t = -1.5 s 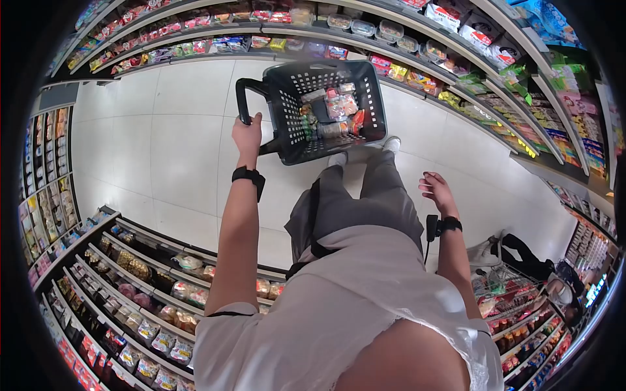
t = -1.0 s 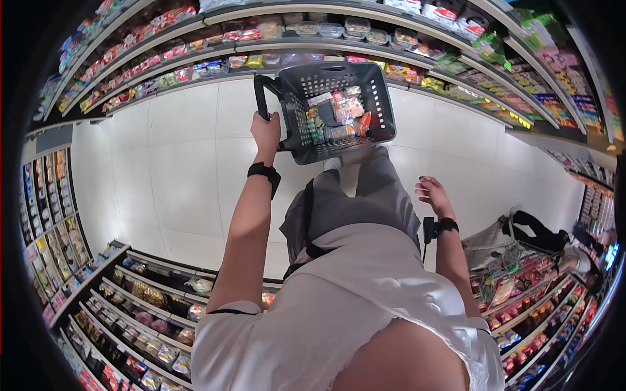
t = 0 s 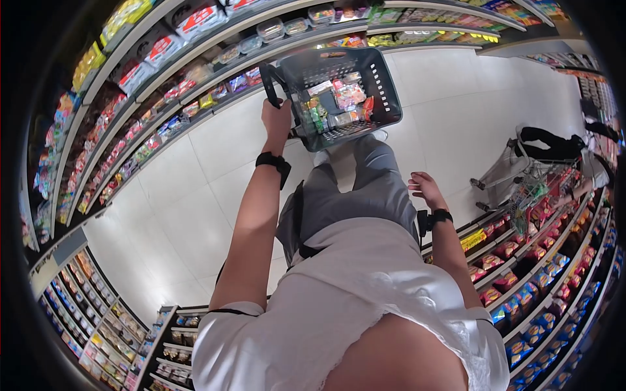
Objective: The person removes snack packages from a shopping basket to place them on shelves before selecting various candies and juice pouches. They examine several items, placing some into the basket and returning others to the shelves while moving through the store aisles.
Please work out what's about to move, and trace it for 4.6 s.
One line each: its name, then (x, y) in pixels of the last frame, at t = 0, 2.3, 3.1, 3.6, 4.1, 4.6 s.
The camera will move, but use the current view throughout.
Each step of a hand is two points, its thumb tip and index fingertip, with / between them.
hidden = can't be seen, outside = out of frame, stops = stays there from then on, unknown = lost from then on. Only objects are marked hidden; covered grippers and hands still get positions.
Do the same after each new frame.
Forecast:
black shopping basket: (337, 98) hidden (530, 100) (543, 104) (551, 92) (561, 86)

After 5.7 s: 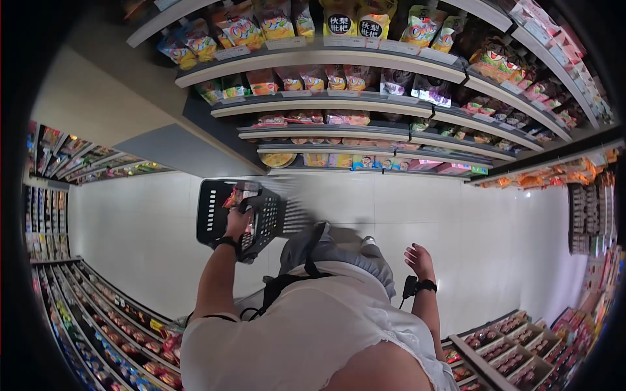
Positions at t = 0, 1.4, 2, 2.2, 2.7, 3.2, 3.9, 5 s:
black shopping basket: (245, 215) (292, 220) (295, 220) (295, 217) (297, 217) (290, 216) (304, 217) (304, 217)
red and white snack bag: hidden (280, 209) (280, 209) (280, 209) (289, 207) (286, 210) (313, 174) hidden
left hand: (250, 210)/(245, 211) (317, 209)/(321, 212) (282, 216)/(282, 217) (284, 219)/(283, 219) (289, 212)/(289, 214) (291, 213)/(292, 214) (302, 189)/(284, 174) (295, 122)/(290, 118)
right hand: (417, 246)/(412, 244) (338, 214)/(345, 195) (347, 213)/(353, 206) (343, 212)/(349, 206) (347, 215)/(351, 211) (338, 216)/(346, 191) (325, 182)/(323, 178) (325, 216)/(321, 201)

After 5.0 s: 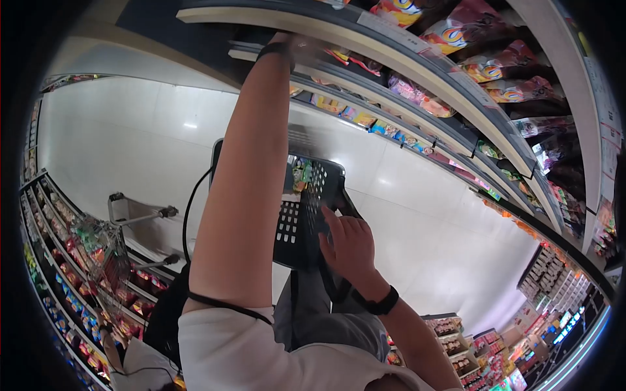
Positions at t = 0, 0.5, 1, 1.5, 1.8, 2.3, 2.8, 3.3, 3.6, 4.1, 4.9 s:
black shopping basket: (298, 205) (298, 205) (267, 222) (268, 234) (274, 232) (277, 230) (281, 227) (286, 224) (298, 215) (293, 218) (296, 204)
clear candy bag with orange handle: (272, 178) (272, 178) (272, 178) (272, 178) (272, 178) (272, 178) (272, 178) (272, 178) (272, 178) (272, 178) (289, 183)
left hand: (332, 30)/(325, 20) (253, 141)/(245, 134) (285, 266)/(281, 260) (295, 277)/(289, 266) (300, 275)/(291, 264) (297, 275)/(293, 266) (300, 276)/(296, 266) (302, 276)/(298, 267) (305, 261)/(301, 257) (300, 204)/(297, 205) (295, 191)/(294, 197)
right hand: (326, 235)/(328, 209) (323, 236)/(320, 218) (325, 249)/(322, 236) (333, 261)/(327, 251) (336, 261)/(331, 250) (340, 261)/(336, 253) (341, 262)/(340, 256) (347, 266)/(346, 263) (357, 267)/(358, 262) (355, 269)/(358, 265) (359, 267)/(362, 261)

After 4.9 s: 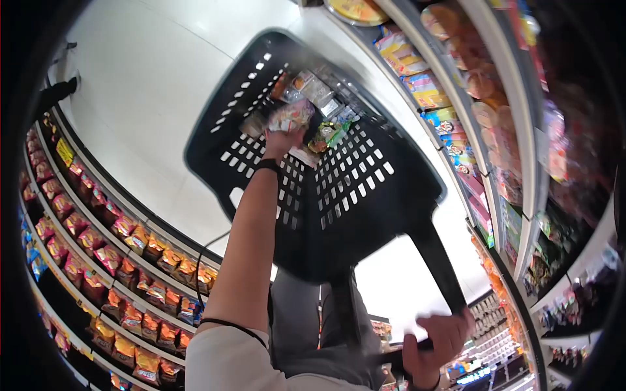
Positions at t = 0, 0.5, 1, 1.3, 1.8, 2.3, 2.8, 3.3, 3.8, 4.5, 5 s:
black shopping basket: (313, 156) (305, 179) (305, 179) (305, 179) (312, 178) (303, 165) (306, 165) (304, 166) (311, 172) (335, 176) (332, 159)
clear candy bag with orange handle: (291, 117) outside hidden (541, 272) (550, 213) (549, 203) (557, 218) (550, 198) (550, 198) hidden hidden
left hand: (296, 132)/(287, 140) outside unknown
right hand: (410, 332)/(419, 326) (405, 377)/(452, 367) (520, 375)/(536, 356) (542, 280)/(534, 266) (562, 216)/(561, 210) (560, 205)/(560, 197) (556, 218)/(565, 219) (543, 199)/(540, 196) (463, 291)/(441, 273) (443, 290)/(439, 297) (446, 275)/(435, 278)

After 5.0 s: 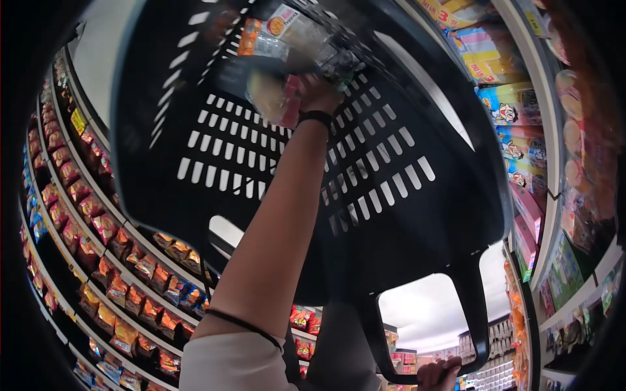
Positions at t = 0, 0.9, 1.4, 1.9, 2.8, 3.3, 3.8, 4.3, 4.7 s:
black shopping basket: (313, 137) (302, 134) (288, 155) (240, 171) (240, 34) stops
blue juice pouch: (342, 65) (354, 80) (346, 104) (337, 144) hidden hidden hidden outside outside
green juice pouch: (342, 101) (358, 100) (354, 126) (334, 187) hidden hidden hidden outside outside
yellow-green pineapple juice pouch: hidden hidden hidden (301, 220) hidden hidden hidden outside outside
left hand: (340, 96)/(321, 73) (339, 116)/(335, 99) (344, 154)/(333, 136) (333, 198)/(319, 177) unknown
right hand: (464, 369)/(447, 367) (462, 368)/(445, 368) (453, 378)/(437, 379) outside unknown

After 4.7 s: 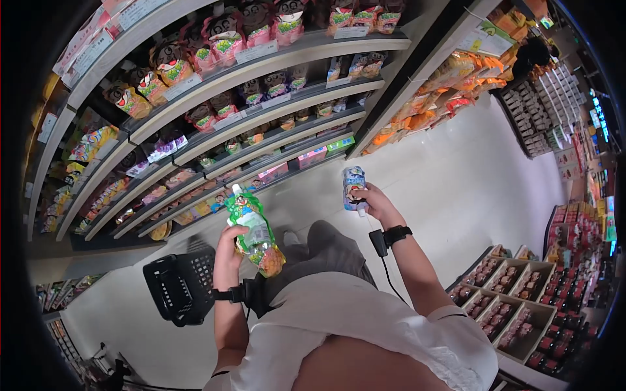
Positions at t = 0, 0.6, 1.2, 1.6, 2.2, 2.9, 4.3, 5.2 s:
blue juice pouch: (355, 189) (364, 99) (354, 103) hidden hidden hidden hidden hidden
green juice pouch: (249, 223) (300, 189) (333, 191) (352, 156) (403, 107) (404, 119) (207, 165) (205, 168)
yellow-green pineapple juice pouch: (267, 258) (326, 223) (356, 216) (360, 192) (377, 165) (366, 170) (298, 268) (275, 229)
left hand: (245, 229)/(248, 216) (289, 212)/(285, 205) (324, 215)/(310, 210) (329, 185)/(313, 177) (354, 134)/(349, 134) (346, 142)/(348, 145) (279, 263)/(277, 260) (246, 232)/(251, 229)
right hand: (353, 192)/(353, 185) (369, 103)/(368, 95) (353, 89)/(350, 83) (353, 129)/(346, 116) (375, 143)/(345, 133) (373, 127)/(353, 142) (220, 152)/(221, 145) (282, 208)/(277, 212)

